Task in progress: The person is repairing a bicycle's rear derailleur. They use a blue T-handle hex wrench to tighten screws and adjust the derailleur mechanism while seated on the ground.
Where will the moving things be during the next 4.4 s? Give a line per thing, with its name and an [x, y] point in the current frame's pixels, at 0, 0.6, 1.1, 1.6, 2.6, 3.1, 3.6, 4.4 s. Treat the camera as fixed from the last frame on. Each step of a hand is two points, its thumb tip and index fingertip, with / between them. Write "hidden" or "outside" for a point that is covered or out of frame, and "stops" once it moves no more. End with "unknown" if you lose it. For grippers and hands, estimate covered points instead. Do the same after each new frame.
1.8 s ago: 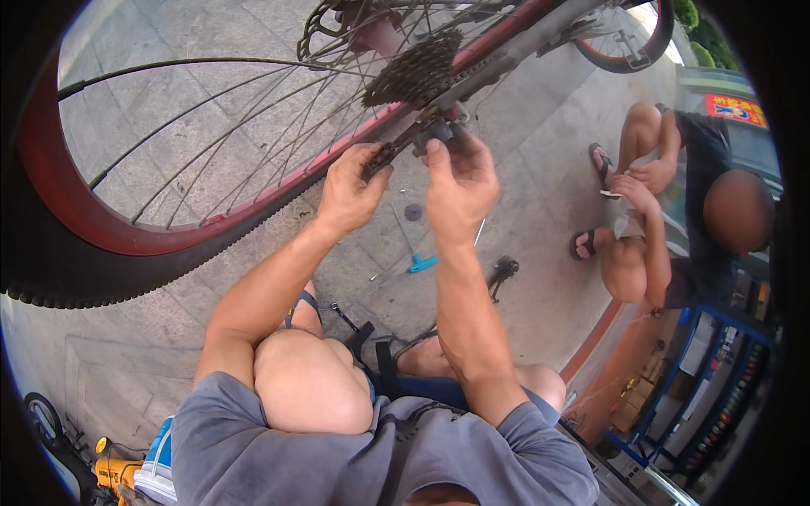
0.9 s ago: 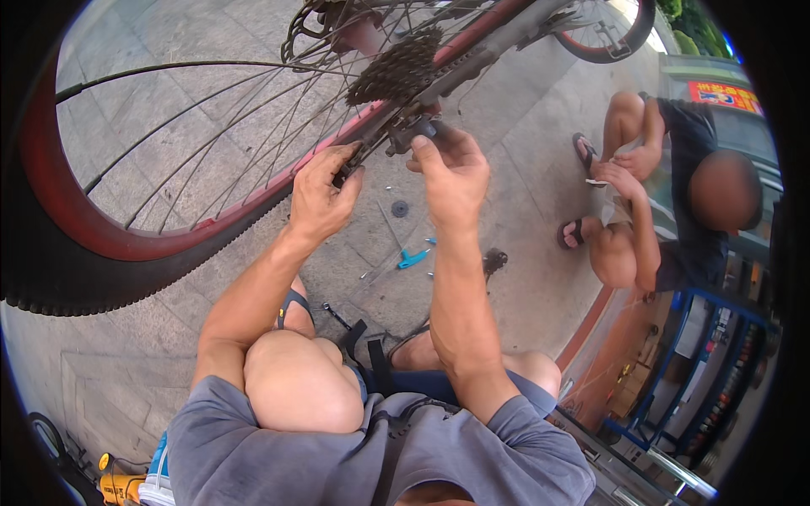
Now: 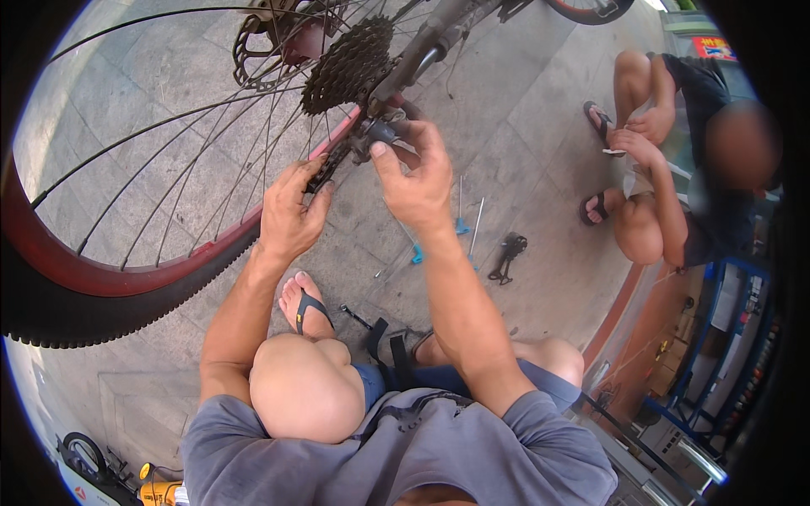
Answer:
black rear derailleur: [362, 138] [360, 136] [364, 133] [367, 129] [368, 124] [370, 129] [381, 127] [381, 128]
left hand: [325, 187]/[323, 159] [331, 185]/[326, 158] [334, 183]/[329, 154] [335, 179]/[336, 146] [376, 146]/[353, 123] [372, 149]/[358, 116] [375, 148]/[370, 102] [383, 148]/[366, 124]
right hand: [373, 147]/[391, 130] [374, 144]/[392, 125] [378, 135]/[393, 122] [375, 133]/[395, 121] [368, 138]/[389, 123] [368, 145]/[394, 123] stops

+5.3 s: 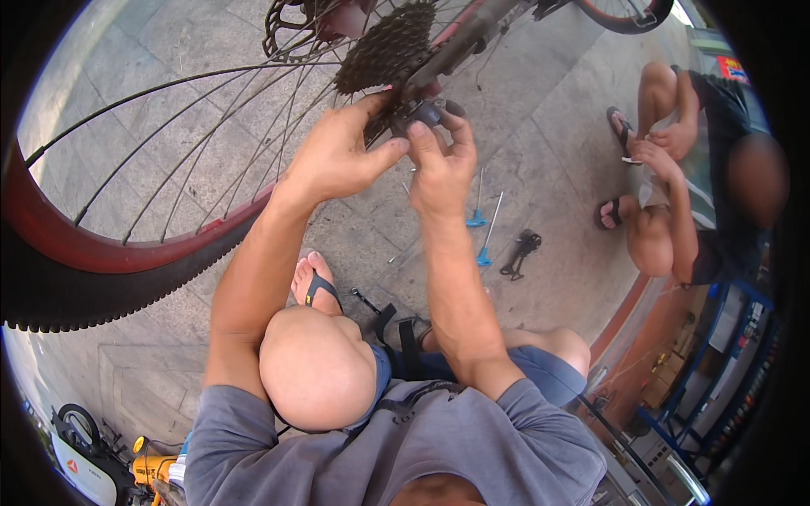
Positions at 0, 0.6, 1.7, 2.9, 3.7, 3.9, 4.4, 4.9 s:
black rear derailleur: [408, 119] [411, 117] [402, 120] [387, 127] [382, 130] [383, 137] [381, 132] [379, 130]
left hand: [398, 146]/[393, 107] [402, 120]/[398, 108] [384, 138]/[410, 101] [387, 150]/[387, 105] [387, 159]/[366, 103] [386, 163]/[370, 107] [388, 158]/[368, 110] [382, 154]/[372, 109]
right hand: [412, 128]/[427, 112] [419, 132]/[434, 109] [410, 120]/[427, 110] [414, 128]/[415, 120] [418, 112]/[417, 112] [414, 122]/[411, 123] [412, 116]/[411, 116] [408, 116]/[409, 118]

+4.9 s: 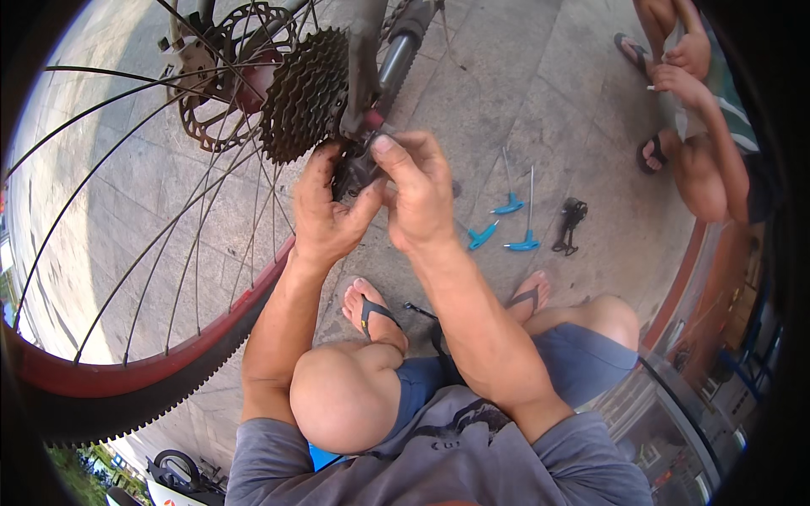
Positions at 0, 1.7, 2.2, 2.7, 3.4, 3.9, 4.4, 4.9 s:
black rear derailleur: [359, 163] [366, 155] [362, 140] [335, 133] [343, 139] [345, 141] [353, 141] [353, 142]
long blue T-handle hex wrench: [529, 219] [529, 219] [525, 218] [522, 217] [494, 203] stops
left hand: [376, 183]/[348, 142] [391, 148]/[363, 130] [386, 143]/[359, 117] [365, 135]/[335, 113] [374, 143]/[346, 117] [376, 145]/[348, 119] stops
right hand: [378, 143]/[384, 141] [378, 138]/[385, 137] [550, 151]/[539, 151] [517, 258]/[517, 238] [564, 228]/[555, 205] [559, 231]/[548, 206] [554, 232]/[546, 206] [558, 246]/[558, 209]

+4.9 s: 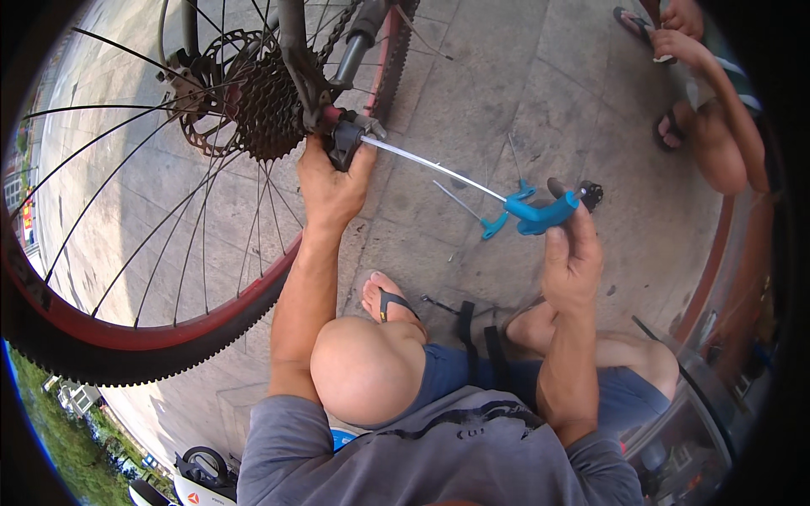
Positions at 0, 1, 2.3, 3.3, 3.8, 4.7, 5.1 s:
black rear derailleur: [347, 139] [366, 139] [369, 137] stops
long blue T-handle hex wrench: [487, 191] [505, 177] [519, 176] [513, 175] [509, 173] [513, 181] [510, 180]
left hand: [371, 140]/[345, 118] [383, 140]/[358, 127] [386, 137]/[363, 117] [383, 141]/[361, 117] [389, 141]/[363, 124] [385, 146]/[364, 128] [381, 147]/[366, 121]
right hand: [553, 222]/[551, 184] [566, 202]/[544, 189] [555, 228]/[587, 176] [542, 229]/[536, 193] [517, 213]/[507, 190] [549, 210]/[559, 169] [525, 231]/[521, 193]

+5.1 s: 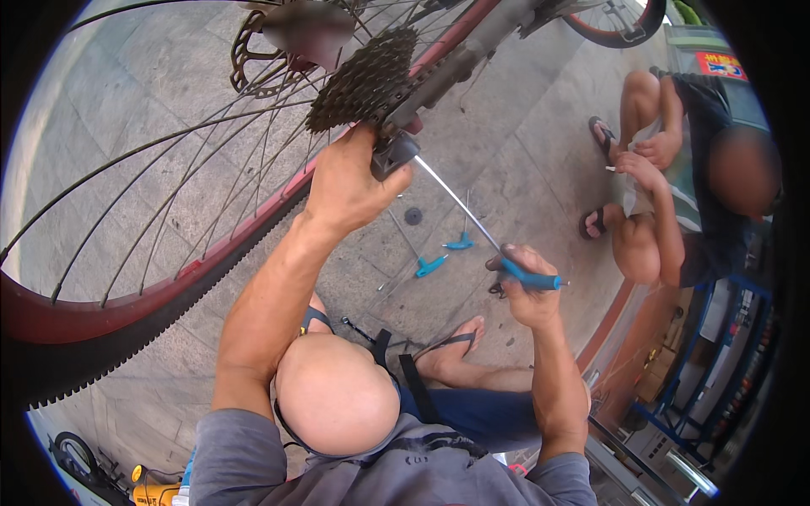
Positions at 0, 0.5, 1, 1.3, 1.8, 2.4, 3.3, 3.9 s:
long blue T-handle hex wrench: [482, 231] [480, 233] [476, 229] [472, 226] [480, 230] [483, 232] [475, 223] [471, 219]
left hand: [401, 164]/[396, 132] [399, 165]/[387, 134] [403, 166]/[379, 143] [405, 164]/[377, 140] [401, 162]/[382, 136] stops
right hand: [497, 279]/[504, 247] [515, 267]/[499, 244] [483, 282]/[507, 233] [491, 282]/[496, 239] [520, 249]/[499, 246] [528, 222]/[500, 253] [494, 269]/[495, 236] [490, 272]/[485, 229]

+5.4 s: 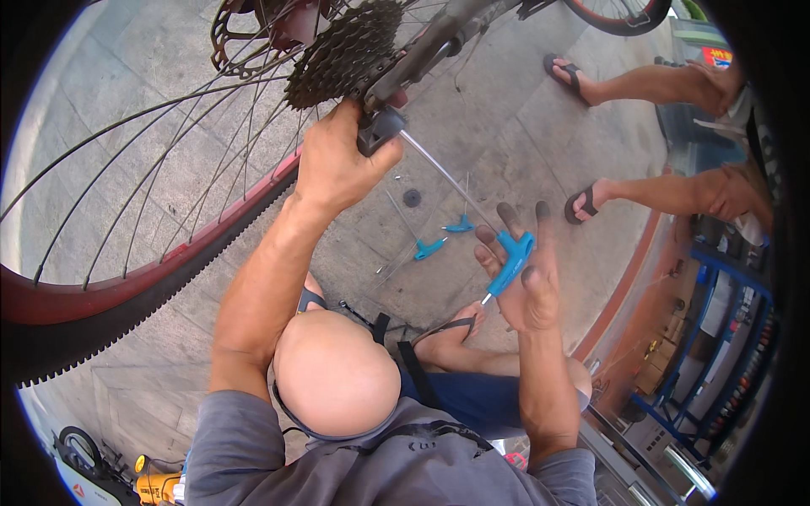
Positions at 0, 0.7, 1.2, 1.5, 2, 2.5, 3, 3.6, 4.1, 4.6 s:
long blue T-handle hex wrench: [478, 210] [479, 213] [477, 223] [480, 214] [473, 218] [477, 221] [469, 225] [476, 223] [479, 224] [468, 226]
left hand: [394, 141]/[374, 117] [397, 144]/[379, 119] [401, 143]/[376, 120] [399, 143]/[378, 118] [389, 147]/[376, 118] [390, 146]/[363, 130] [392, 146]/[370, 119] [389, 149]/[375, 115] [392, 149]/[376, 115] [386, 149]/[370, 118]
right hand: [529, 274]/[528, 202] [495, 257]/[505, 233] [536, 253]/[458, 246] [538, 259]/[485, 218] [498, 288]/[512, 211] [501, 266]/[484, 237] [524, 246]/[466, 256] [554, 281]/[502, 248] [514, 280]/[499, 241] [522, 256]/[517, 229]

